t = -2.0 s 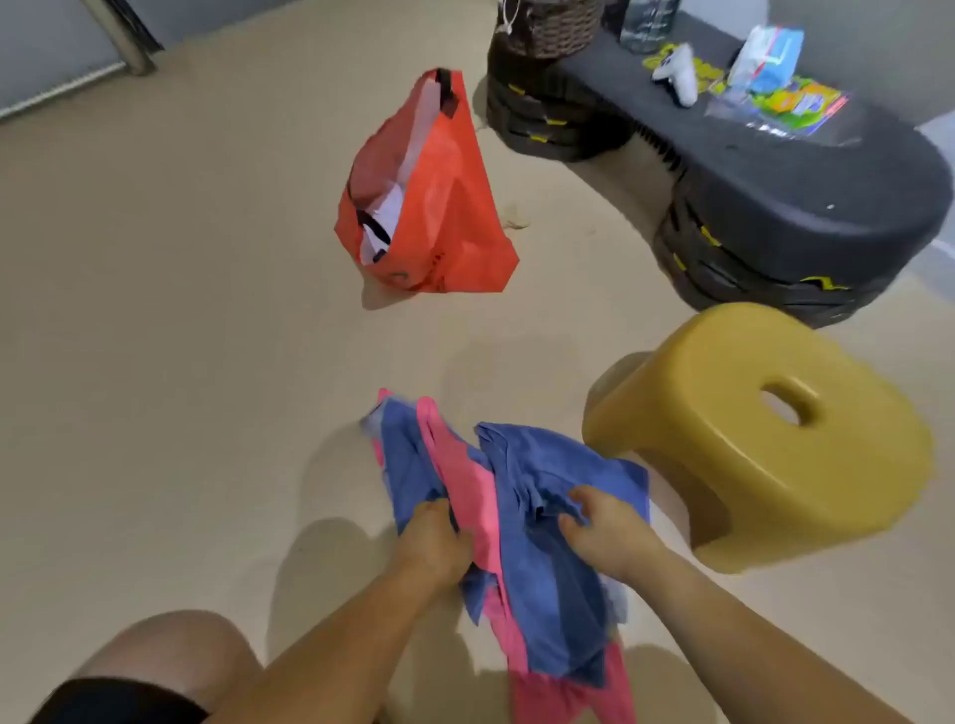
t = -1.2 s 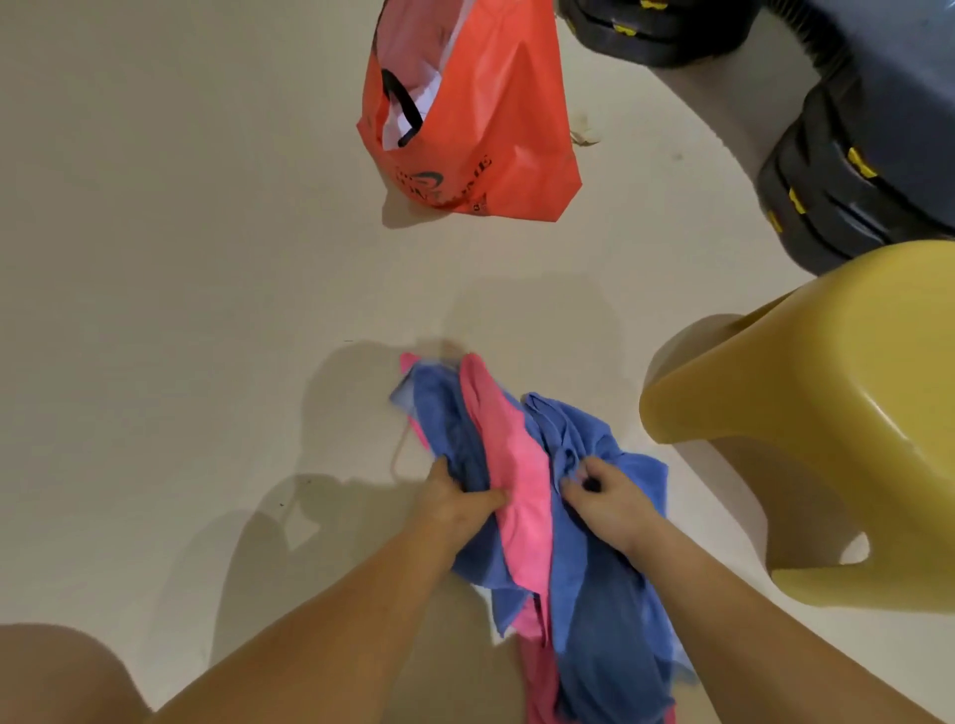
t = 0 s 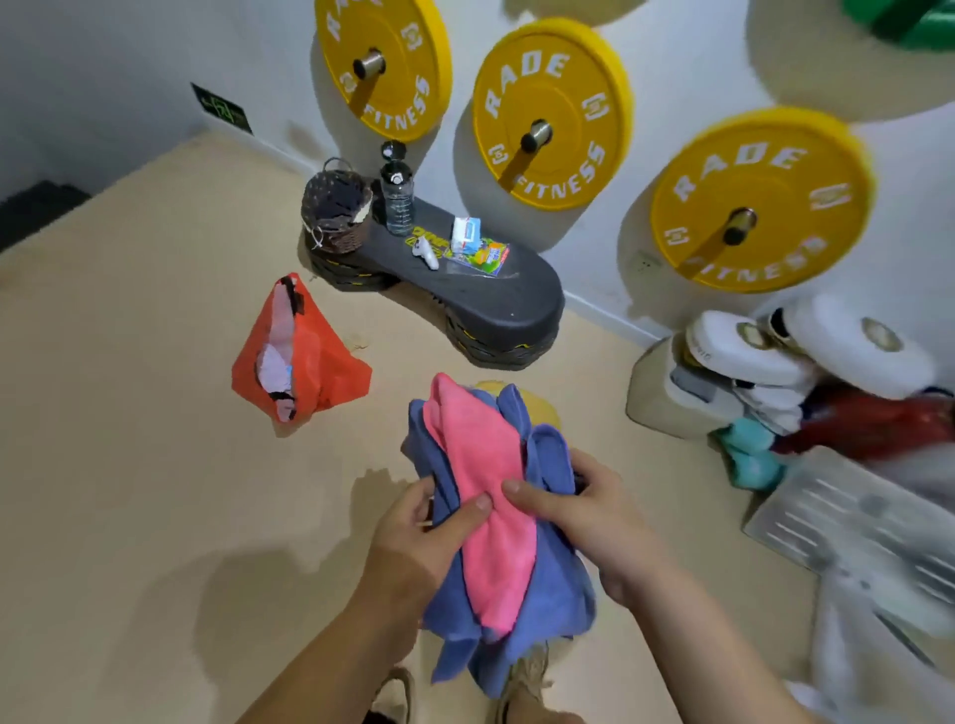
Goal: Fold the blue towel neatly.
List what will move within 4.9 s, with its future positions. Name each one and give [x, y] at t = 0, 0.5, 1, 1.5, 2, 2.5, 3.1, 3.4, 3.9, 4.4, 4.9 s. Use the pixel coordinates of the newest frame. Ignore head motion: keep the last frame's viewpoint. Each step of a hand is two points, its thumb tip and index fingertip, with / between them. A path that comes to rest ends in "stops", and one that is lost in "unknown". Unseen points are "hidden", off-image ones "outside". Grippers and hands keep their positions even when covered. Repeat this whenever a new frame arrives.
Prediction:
blue towel with printed lettering: [549, 545] outside hidden hidden hidden outside outside outside hidden hidden hidden
pink towel: [488, 500] hidden hidden hidden hidden outside outside hidden hidden hidden hidden
bunch of blue, grey and pink towels: [448, 552] hidden hidden hidden hidden outside outside hidden hidden hidden hidden
left hand: [488, 508]/[479, 496] outside unknown
right hand: [510, 494]/[519, 475] outside unknown

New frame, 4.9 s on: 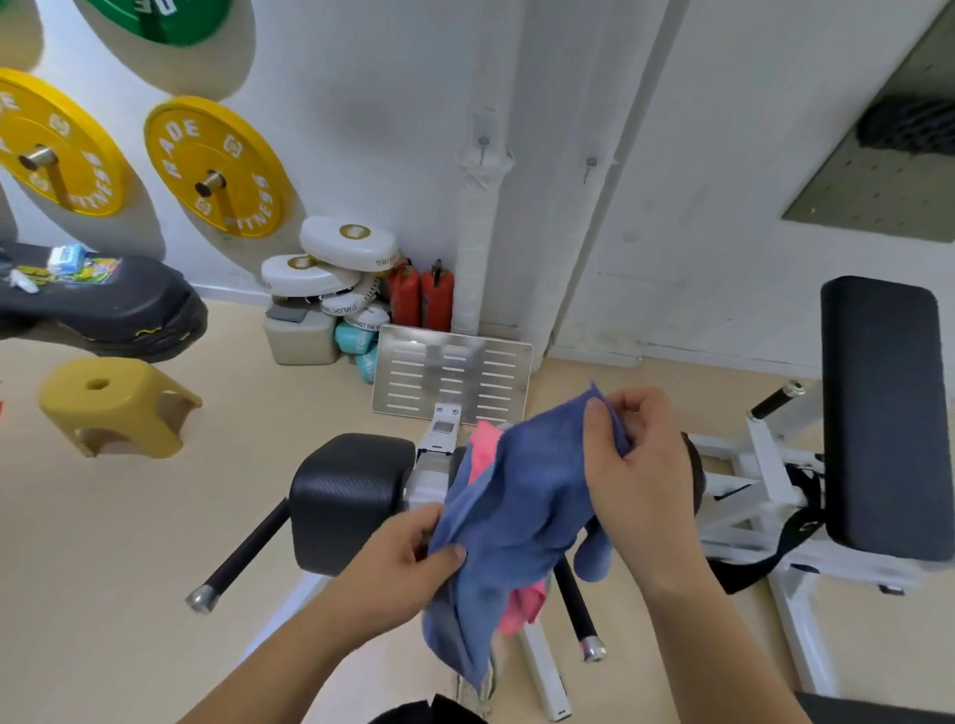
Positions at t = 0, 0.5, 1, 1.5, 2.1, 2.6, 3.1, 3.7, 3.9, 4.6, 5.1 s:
blue towel with printed lettering: [512, 515] outside outside [375, 715] outside outside outside outside outside outside [560, 685]
left hand: [457, 552]/[462, 551] [404, 684]/[424, 704] [367, 709]/[382, 713] [245, 700]/[250, 707] [311, 660]/[333, 665] outside/[352, 701] [335, 693]/[364, 670] [315, 700]/[347, 680] [327, 720]/[345, 691] outside/[359, 679] [414, 663]/[419, 675]
right hand: [595, 401]/[601, 414] [431, 710]/outside outside [478, 629]/[473, 642] [441, 646]/[443, 661] [346, 697]/[333, 701] [353, 703]/[331, 711] [350, 708]/[304, 688] [373, 694]/[314, 690] [358, 661]/[349, 686] [696, 609]/[680, 614]

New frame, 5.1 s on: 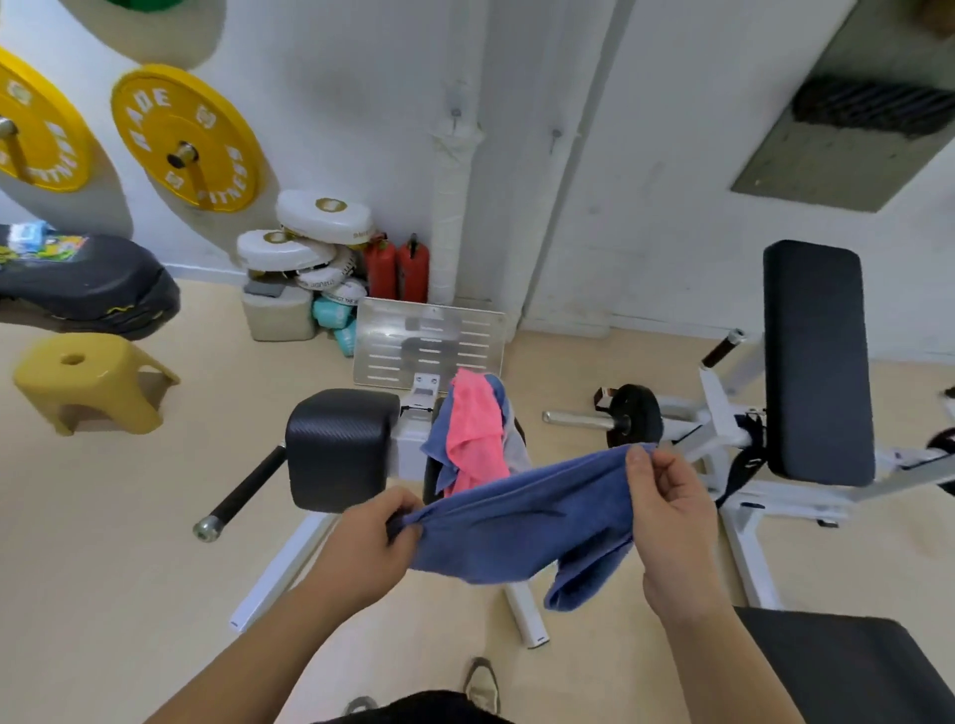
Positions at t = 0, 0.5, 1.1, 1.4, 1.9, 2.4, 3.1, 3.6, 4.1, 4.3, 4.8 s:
blue towel with printed lettering: [534, 519] [608, 491] [629, 455] [624, 450] [565, 489] [520, 468] [421, 413] [309, 303] [296, 283] [320, 296] [352, 304]
left hand: [415, 523]/[421, 528] [526, 509]/[532, 497] [535, 463]/[547, 459] [521, 426]/[521, 393] [462, 423]/[454, 446] [503, 461]/[518, 449] [415, 384]/[418, 378] [313, 297]/[316, 283] [291, 268]/[297, 240] [301, 331]/[297, 329] [325, 349]/[338, 327]
right hand: [636, 451]/[624, 456] [702, 418]/[693, 435] [733, 392]/[718, 398] [743, 394]/[729, 401] [670, 416]/[659, 428] [526, 454]/[530, 460] [429, 381]/[423, 385] [362, 287]/[349, 275] [305, 239]/[300, 235] [312, 216]/[317, 225] [348, 241]/[332, 242]

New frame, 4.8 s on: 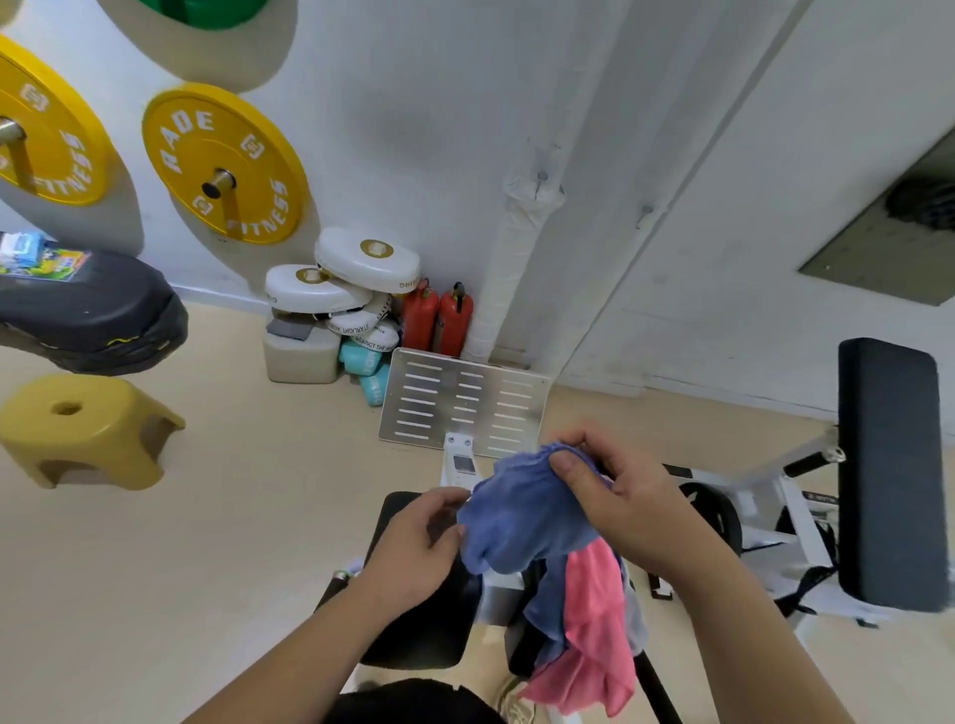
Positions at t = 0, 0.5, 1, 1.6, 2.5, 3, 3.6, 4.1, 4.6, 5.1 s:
blue towel with printed lettering: [525, 511] [533, 530] [529, 531] [528, 565] [501, 579] [423, 571] [441, 558] [439, 566] [433, 552] [437, 570]
left hand: [457, 534]/[474, 503] [464, 622]/[446, 610] [425, 578]/[400, 575] [443, 569]/[441, 561] [411, 539]/[408, 534] [364, 521]/[360, 530] [470, 549]/[462, 539] [405, 574]/[398, 535] [420, 576]/[432, 537] [431, 594]/[438, 548]
right hand: [556, 455]/[541, 461] [602, 456]/[590, 459] [623, 467]/[607, 463] [593, 507]/[575, 519] [614, 513]/[607, 528] [493, 534]/[489, 548] [485, 546]/[480, 525] [459, 562]/[473, 544] [458, 563]/[462, 528] [480, 580]/[482, 547]

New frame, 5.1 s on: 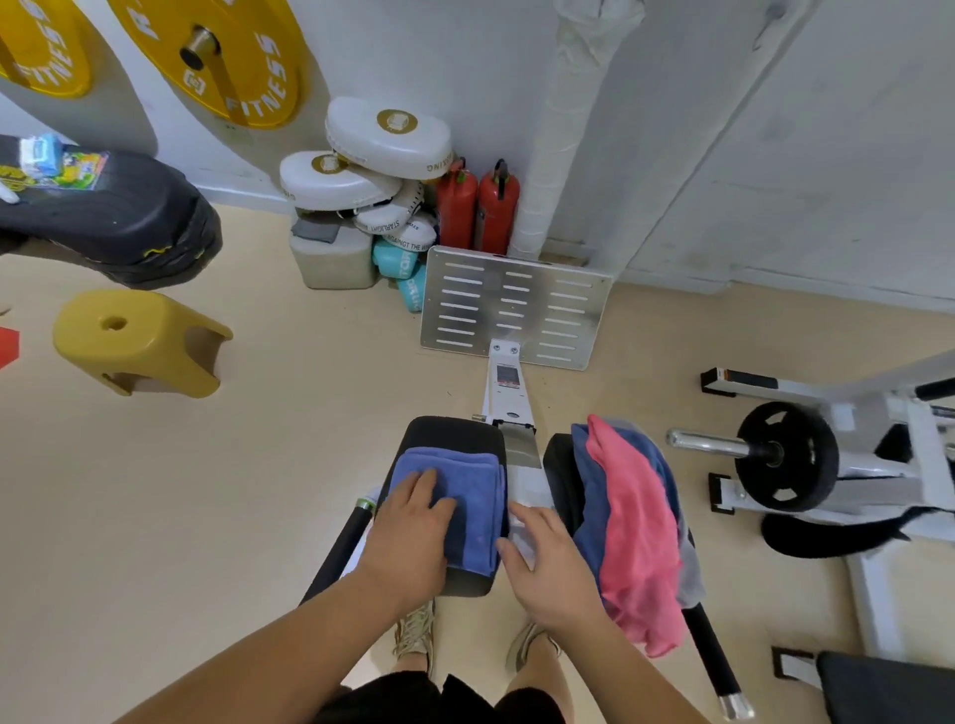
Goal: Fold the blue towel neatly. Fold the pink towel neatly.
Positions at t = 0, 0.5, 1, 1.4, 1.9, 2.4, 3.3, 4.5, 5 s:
pink towel: [637, 534] [656, 552] [664, 575] [807, 706] outside [920, 609] outside outside outside
left hand: [444, 550]/[455, 497] [663, 583]/[631, 545] [631, 570]/[637, 565] [862, 603]/[906, 603] outside [694, 640]/[646, 670] outside outside outside
right hand: [500, 540]/[505, 500] [720, 614]/[713, 604] [745, 629]/[740, 625] [844, 650]/[853, 580] outside outside outside outside outside

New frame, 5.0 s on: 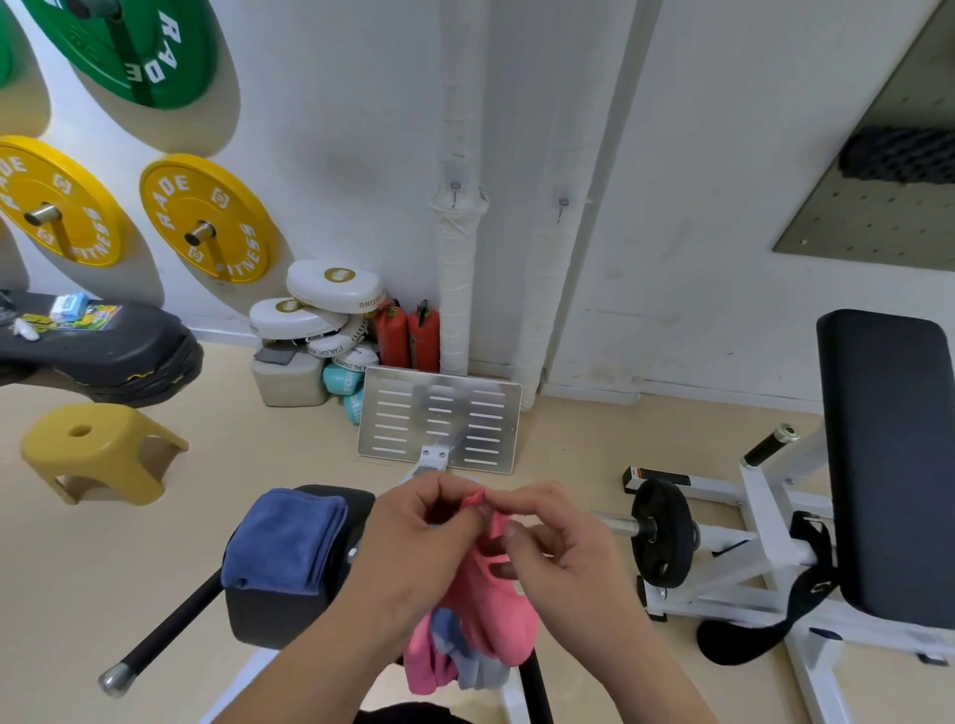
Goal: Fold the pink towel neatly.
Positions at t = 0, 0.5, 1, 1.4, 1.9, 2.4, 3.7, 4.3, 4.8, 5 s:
pink towel: [489, 590] [439, 564] [437, 550] [447, 528] [471, 521] [496, 564] [451, 538] [447, 547] [451, 589] [435, 580]
left hand: [485, 510]/[496, 500] [436, 464]/[449, 468] [401, 456]/[414, 448] [348, 458]/[362, 447] [347, 453]/[364, 440] [379, 481]/[390, 497] [447, 501]/[467, 492] [375, 445]/[394, 440] [389, 543]/[361, 516] [393, 545]/[393, 516]
right hand: [509, 524]/[484, 498] [482, 589]/[494, 557] [491, 622]/[491, 638] [593, 538]/[590, 542] [624, 489]/[627, 475] [632, 513]/[623, 509] [521, 506]/[512, 491] [510, 506]/[492, 535] [500, 558]/[516, 524] [484, 584]/[486, 516]

